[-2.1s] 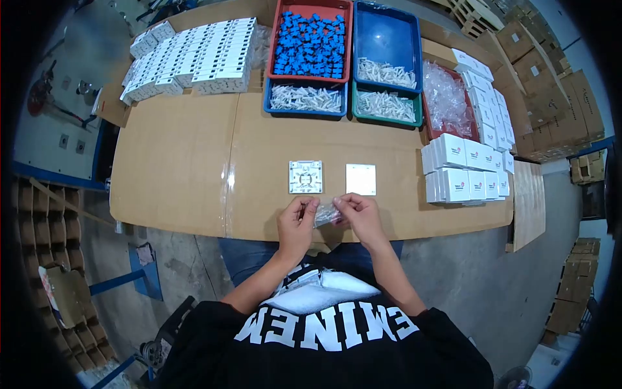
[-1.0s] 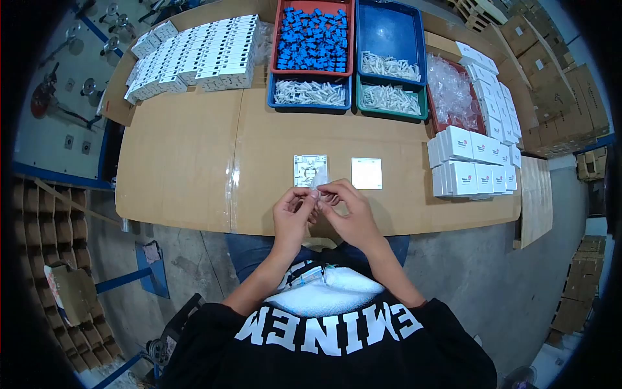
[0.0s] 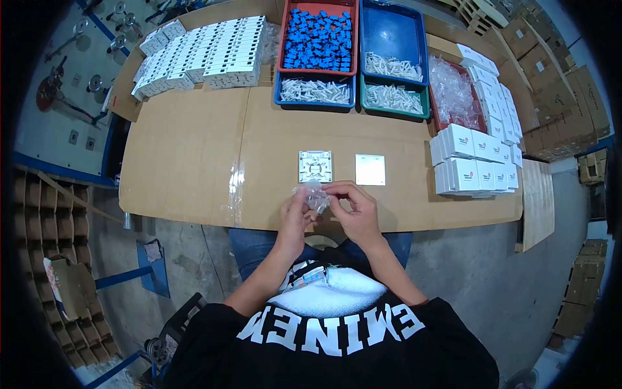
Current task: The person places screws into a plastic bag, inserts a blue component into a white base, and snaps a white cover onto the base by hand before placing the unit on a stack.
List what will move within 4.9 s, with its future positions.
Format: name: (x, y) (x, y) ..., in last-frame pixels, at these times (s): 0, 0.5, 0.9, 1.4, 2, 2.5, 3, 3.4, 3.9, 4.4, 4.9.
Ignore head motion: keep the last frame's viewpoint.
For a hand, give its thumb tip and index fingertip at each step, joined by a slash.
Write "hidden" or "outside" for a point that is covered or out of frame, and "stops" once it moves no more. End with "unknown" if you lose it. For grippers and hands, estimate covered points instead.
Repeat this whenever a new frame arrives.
small clear plastic bag: (314, 196) (303, 199) (301, 200) (312, 200) (312, 204) (300, 195) (283, 196) (285, 194) stops
screw in white wall plug: hidden hidden hidden hidden hidden hidden hidden hidden hidden (307, 82) (299, 147)
left hand: (310, 193)/(316, 191) (297, 190)/(303, 188) (299, 191)/(304, 189) (297, 192)/(306, 186) (319, 211)/(315, 188) (285, 182)/(303, 171) (274, 182)/(294, 178) (277, 180)/(298, 180) stops
right hand: (331, 197)/(329, 188) (322, 201)/(325, 195) (320, 210)/(314, 205) (325, 202)/(317, 201) (325, 201)/(324, 197) (319, 195)/(311, 197) (325, 152)/(322, 153) (311, 98)/(305, 96) (300, 98)/(297, 95) (309, 83)/(309, 78) (305, 140)/(304, 134)

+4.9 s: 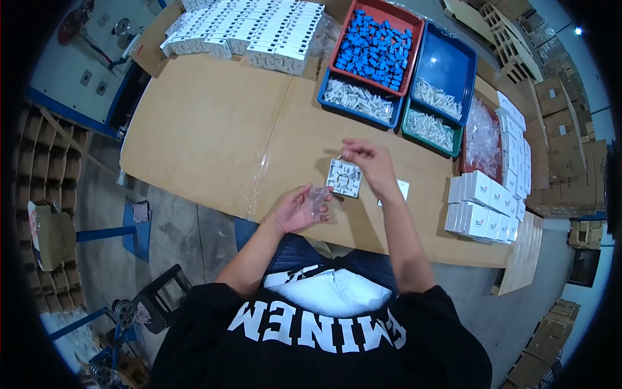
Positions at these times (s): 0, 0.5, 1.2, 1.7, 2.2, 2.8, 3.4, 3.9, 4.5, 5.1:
screw in white wall plug: hidden hidden hidden hidden hidden (442, 99) (351, 184) (327, 200) hidden hidden
left hand: (307, 184)/(331, 189) (315, 190)/(333, 196) (315, 195)/(333, 198) (315, 195)/(333, 197) (315, 189)/(338, 193) (316, 188)/(338, 189) (317, 190)/(339, 193) (321, 194)/(336, 199) stops
right hand: (347, 153)/(347, 145) (331, 195)/(332, 192) (320, 202)/(319, 201) (328, 194)/(325, 197) (430, 120)/(431, 116) (439, 98)/(441, 97) (356, 183)/(357, 179) (336, 201)/(330, 197) (325, 198)/(323, 201) (325, 201)/(324, 203)

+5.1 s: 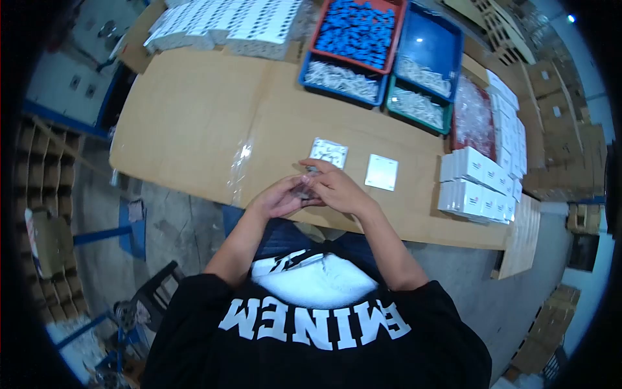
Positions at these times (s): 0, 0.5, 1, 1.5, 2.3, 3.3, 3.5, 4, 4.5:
screw in white wall plug: hidden hidden hidden (407, 98) (400, 108) (313, 175) (313, 165) hidden hidden
right hand: (307, 180)/(308, 183) (410, 110)/(407, 107) (402, 101)/(401, 98) (405, 101)/(405, 96) (405, 106)/(405, 103) (321, 180)/(317, 176) (317, 179)/(313, 175) (308, 170)/(306, 182) (314, 159)/(310, 165)

